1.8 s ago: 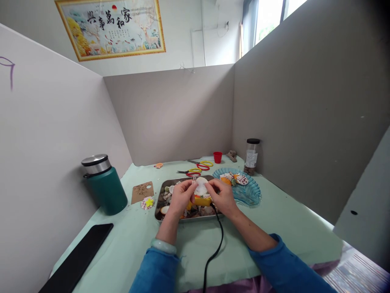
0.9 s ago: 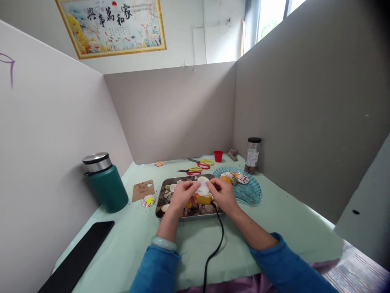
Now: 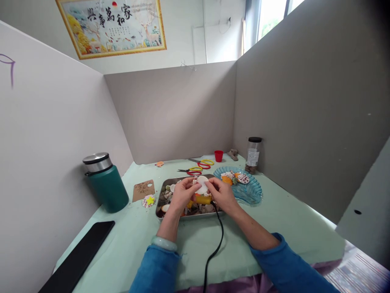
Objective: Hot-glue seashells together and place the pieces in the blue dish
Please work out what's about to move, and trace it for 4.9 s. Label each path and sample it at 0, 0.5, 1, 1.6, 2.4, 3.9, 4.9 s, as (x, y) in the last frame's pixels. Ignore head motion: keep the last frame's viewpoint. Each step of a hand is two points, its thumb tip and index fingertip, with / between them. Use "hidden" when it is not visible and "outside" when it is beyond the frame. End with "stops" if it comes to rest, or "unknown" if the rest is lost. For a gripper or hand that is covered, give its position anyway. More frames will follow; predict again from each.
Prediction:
right hand: (207, 183)/(206, 187) (204, 186)/(206, 191) (205, 185)/(210, 194) (205, 187)/(212, 197) (207, 184)/(211, 193) stops

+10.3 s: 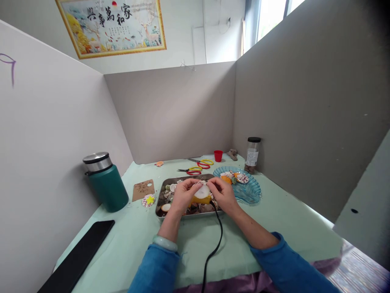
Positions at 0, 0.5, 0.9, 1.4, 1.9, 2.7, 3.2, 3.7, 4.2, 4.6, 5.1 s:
white glued seashell piece: (203, 190) (200, 187) (202, 189) (203, 187) (202, 189) (199, 186) (209, 189) (203, 183) (205, 178) (228, 178) (229, 181)
left hand: (203, 184)/(202, 184) (199, 181)/(196, 179) (202, 185)/(200, 186) (206, 187)/(203, 183) (202, 184)/(201, 185) (198, 179)/(197, 181) (205, 190)/(205, 178) (200, 183)/(196, 182) (196, 180)/(193, 178) (191, 179)/(188, 178) (191, 179)/(188, 179)
right hand: (208, 183)/(208, 188) (204, 186)/(208, 192) (206, 184)/(207, 190) (208, 182)/(208, 188) (206, 184)/(206, 189) (205, 185)/(207, 181) (207, 184)/(204, 188) (210, 180)/(207, 184) (212, 177)/(214, 181) (233, 177)/(234, 182) (238, 181)/(237, 183)

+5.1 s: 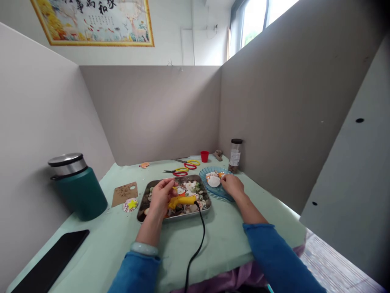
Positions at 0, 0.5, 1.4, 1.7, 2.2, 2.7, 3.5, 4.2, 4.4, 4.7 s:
yellow hot glue gun: (182, 201) (182, 201) (182, 201) (182, 201) (182, 201) (182, 201) (182, 201) (181, 178) (191, 167) (191, 163)
left hand: (176, 181)/(173, 181) (177, 181)/(174, 181) (176, 181)/(174, 181) (176, 181)/(174, 181) (176, 181)/(174, 181) (176, 181)/(174, 181) (172, 178)/(171, 180) (148, 173)/(156, 179) (149, 174)/(155, 179) (167, 191)/(168, 187)
right hand: (222, 181)/(221, 183) (218, 182)/(216, 183) (218, 182)/(221, 179) (223, 185)/(223, 181) (222, 187)/(222, 185) (217, 178)/(221, 175) (211, 177)/(212, 182) (193, 184)/(191, 179) (192, 178)/(195, 181) (190, 174)/(194, 179)

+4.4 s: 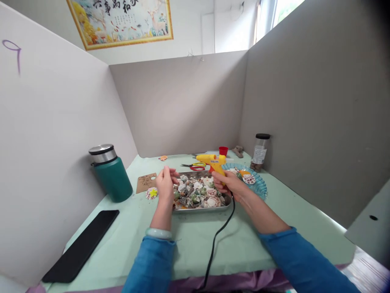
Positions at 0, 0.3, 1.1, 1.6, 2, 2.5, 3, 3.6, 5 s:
left hand: (169, 166)/(174, 171) (185, 184)/(186, 181) (193, 186)/(196, 178) (181, 186)/(186, 181) (180, 191)/(182, 191) (179, 187)/(182, 187) (182, 187)/(185, 187) (185, 186)/(187, 183) (189, 173)/(188, 173)

